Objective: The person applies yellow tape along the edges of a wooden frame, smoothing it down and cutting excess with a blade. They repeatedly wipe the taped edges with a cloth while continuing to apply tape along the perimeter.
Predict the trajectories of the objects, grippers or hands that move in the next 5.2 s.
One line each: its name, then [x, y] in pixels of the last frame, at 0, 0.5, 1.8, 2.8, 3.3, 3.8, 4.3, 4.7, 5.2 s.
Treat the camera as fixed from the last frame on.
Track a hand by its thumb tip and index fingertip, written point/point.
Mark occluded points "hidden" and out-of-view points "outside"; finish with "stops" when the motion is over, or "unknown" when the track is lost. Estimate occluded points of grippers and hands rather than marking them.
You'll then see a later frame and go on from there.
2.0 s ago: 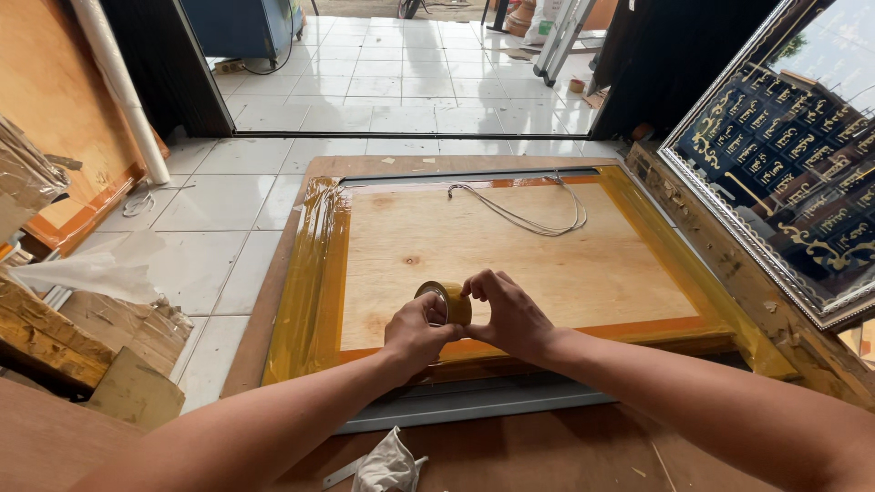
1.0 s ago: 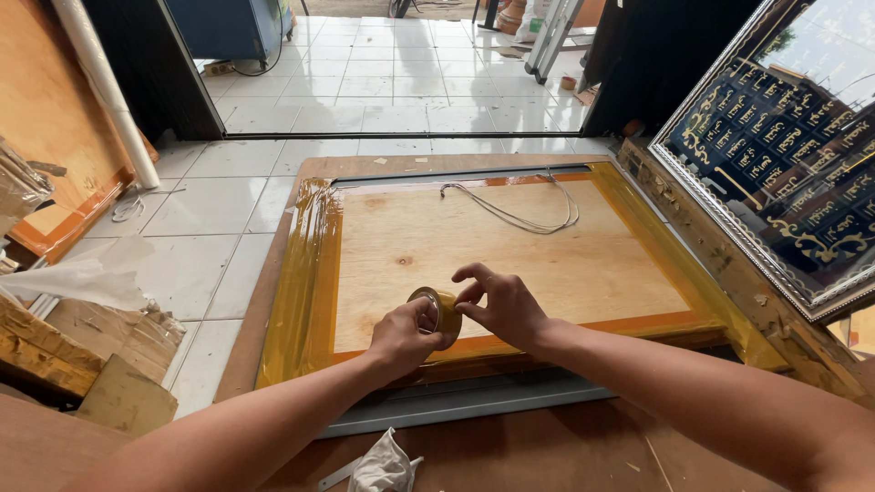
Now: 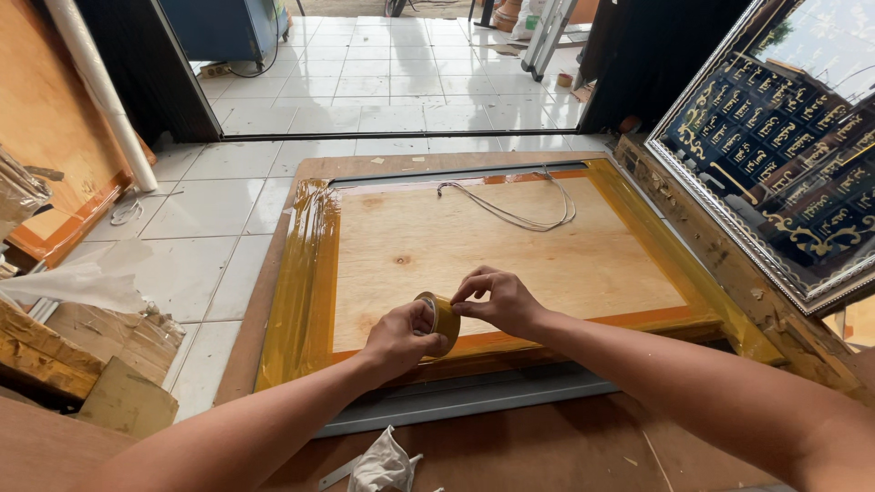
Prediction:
roll of yellow-brown packing tape: [437, 323] [457, 325] [585, 309] [586, 310] [585, 310] [587, 317] stops
left hand: [439, 341]/[437, 329] [462, 319]/[452, 315] [598, 318]/[588, 301] stops
right hand: [450, 308]/[452, 298] [476, 294]/[477, 295] [715, 306]/[716, 312] [716, 307]/[721, 317] [725, 303]/[726, 310] [719, 307]/[721, 315] [718, 308]/[737, 309] [719, 329]/[713, 308] [721, 313]/[709, 302]

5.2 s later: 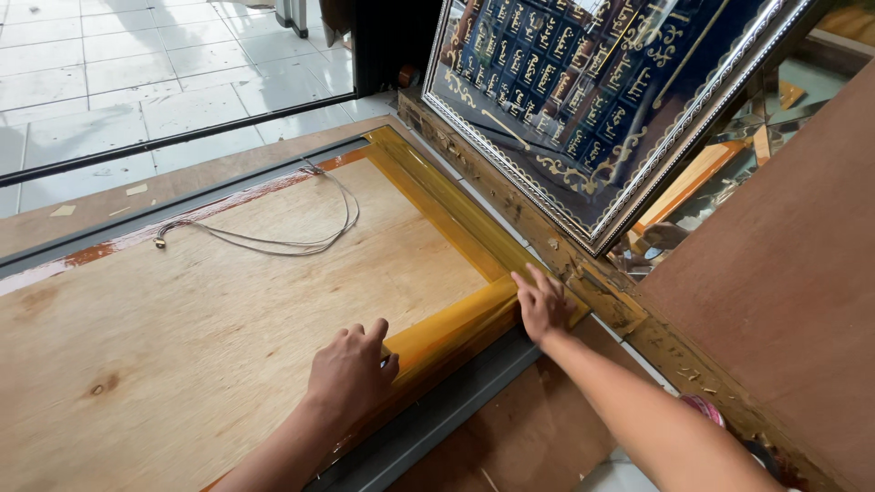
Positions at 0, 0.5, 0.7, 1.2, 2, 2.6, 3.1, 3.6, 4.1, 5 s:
roll of yellow-brown packing tape: [384, 358] [339, 383] [236, 441] outside outside outside outside outside outside outside
left hand: [395, 357]/[379, 345] [319, 397]/[333, 354] [218, 453]/[234, 410] outside outside outside outside outside outside outside
right hand: [522, 283]/[513, 269] [541, 285]/[523, 286] [504, 284]/[493, 284] outside outside outside outside outside outside outside

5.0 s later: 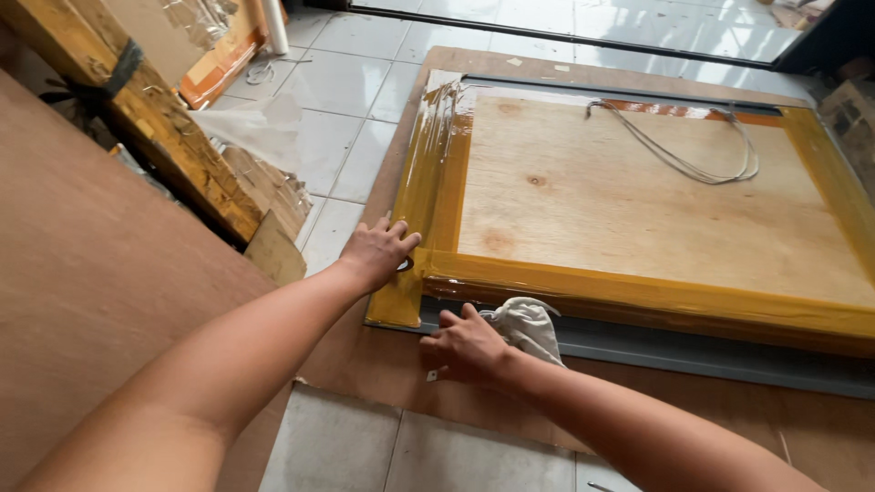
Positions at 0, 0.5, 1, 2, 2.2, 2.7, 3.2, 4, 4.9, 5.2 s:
roll of yellow-brown packing tape: [401, 261] [397, 260] [398, 256] [374, 257] [413, 258] [374, 268] [367, 274] [446, 218] [683, 253] [684, 267]
white cloth rag: [530, 328] [530, 328] [530, 328] [530, 328] [530, 328] [500, 291] [455, 279] [553, 271] [868, 283] outside
snap-off cutter blade: [436, 373] [442, 307] [447, 246] [433, 228] [431, 222] [392, 234] [390, 242] [478, 244] [654, 297] [716, 315]
left hand: [401, 259]/[415, 241] [399, 258]/[409, 234] [403, 256]/[415, 234] [422, 237]/[410, 241] [440, 236]/[433, 234] [401, 245]/[395, 243] [401, 254]/[392, 248] [475, 245]/[465, 250] [710, 325]/[696, 291] [701, 321]/[700, 308]
right hand: [440, 373]/[433, 352] [419, 330]/[420, 324] [455, 255]/[459, 255] [436, 239]/[439, 242] [433, 240]/[435, 245] [506, 288]/[489, 272] [422, 276]/[422, 265] [483, 316]/[481, 262] [699, 325]/[697, 286] outside

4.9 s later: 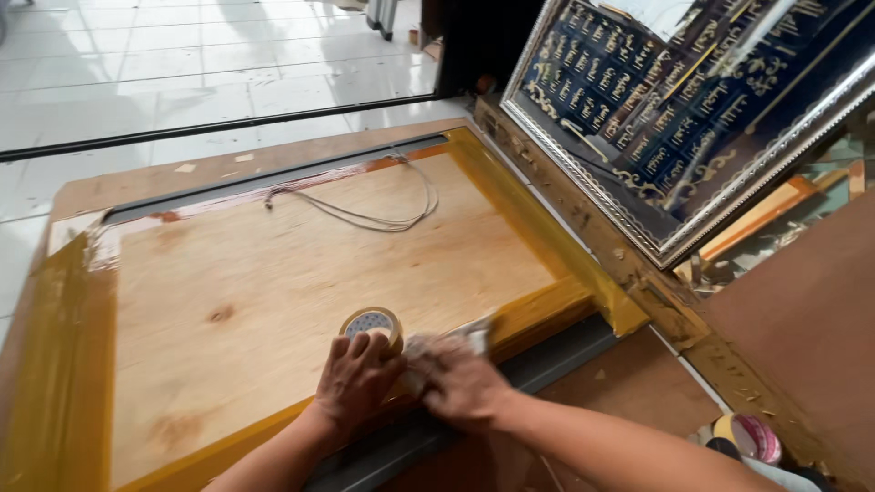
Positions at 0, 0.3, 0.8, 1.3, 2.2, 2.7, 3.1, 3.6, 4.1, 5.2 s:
roll of yellow-brown packing tape: [370, 332] [384, 340] [379, 341] [307, 355] outside outside outside outside outside [245, 466]
white cloth rag: [448, 346] [607, 304] [575, 289] [576, 283] [96, 462] outside outside stops
snap-off cutter blade: [361, 396] [423, 378] [419, 378] [279, 433] outside outside outside [267, 474] outside hidden
left hand: [422, 393]/[401, 361] [421, 386]/[415, 371] [394, 378]/[414, 369] [340, 396]/[344, 388] outside outside outside outside outside/[247, 444] outside/[240, 464]
right hand: [422, 389]/[403, 353] [577, 294]/[580, 272] [537, 305]/[537, 281] [562, 283]/[576, 291] outside outside outside [269, 453]/[274, 450] outside [261, 428]/[266, 414]

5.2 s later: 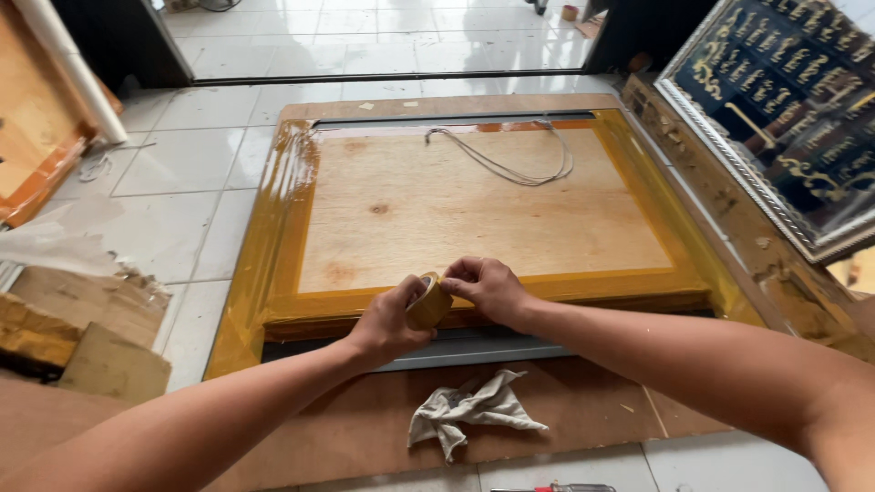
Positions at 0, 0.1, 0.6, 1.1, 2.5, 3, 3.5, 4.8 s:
roll of yellow-brown packing tape: [428, 302] [446, 294] [553, 304] [567, 308] [575, 309] [574, 307] [573, 309] [174, 369]
left hand: [436, 336]/[427, 299] [448, 330]/[435, 287] [523, 326]/[542, 290] [537, 328]/[549, 310] [561, 329]/[554, 313] [558, 330]/[554, 312] [559, 332]/[553, 314] [174, 365]/[191, 343]
right hand: [442, 281]/[443, 275] [463, 274]/[463, 270] [641, 284]/[640, 284] [718, 306]/[722, 304] [714, 295]/[719, 307] [708, 300]/[726, 293] [704, 291]/[734, 299] [247, 354]/[246, 340]

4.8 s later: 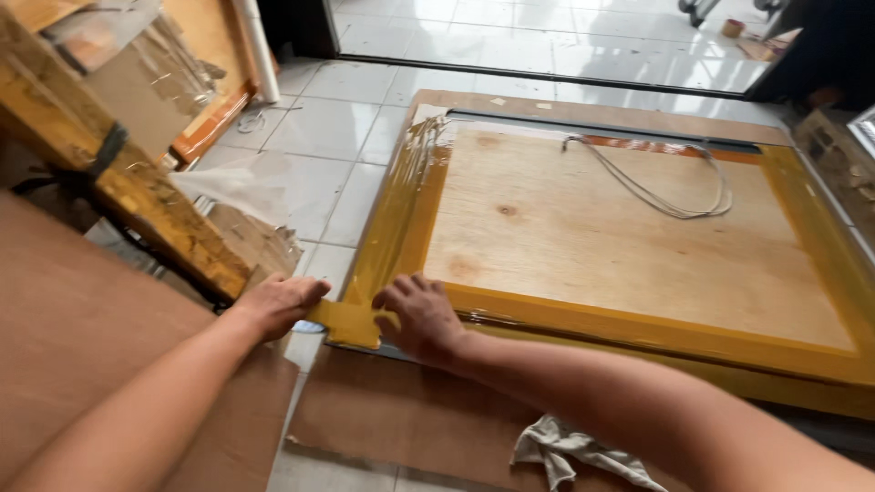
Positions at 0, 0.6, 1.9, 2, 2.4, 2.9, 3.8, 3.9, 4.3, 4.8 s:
roll of yellow-brown packing tape: [309, 314] [302, 313] [324, 324] [325, 324] [326, 323] [325, 322] [314, 316] stops
white cloth rag: [574, 451] [574, 451] [574, 451] [574, 451] [574, 451] [574, 451] [553, 444] [559, 450] [500, 472] [488, 463]
left hand: [302, 309]/[319, 292] [323, 316]/[323, 290] [339, 327]/[349, 300] [340, 329]/[349, 301] [340, 330]/[350, 302] [339, 328]/[347, 306] [482, 424]/[528, 401] [495, 424]/[535, 393] [474, 423]/[496, 421] [431, 357]/[447, 339]
right hand: [378, 319]/[379, 306] [424, 344]/[401, 362] [439, 359]/[414, 380] [439, 360]/[413, 382] [380, 391]/[371, 410] [382, 377]/[381, 329] [557, 441]/[543, 428] [542, 432]/[550, 423] [544, 402]/[549, 398] [552, 420]/[554, 420]

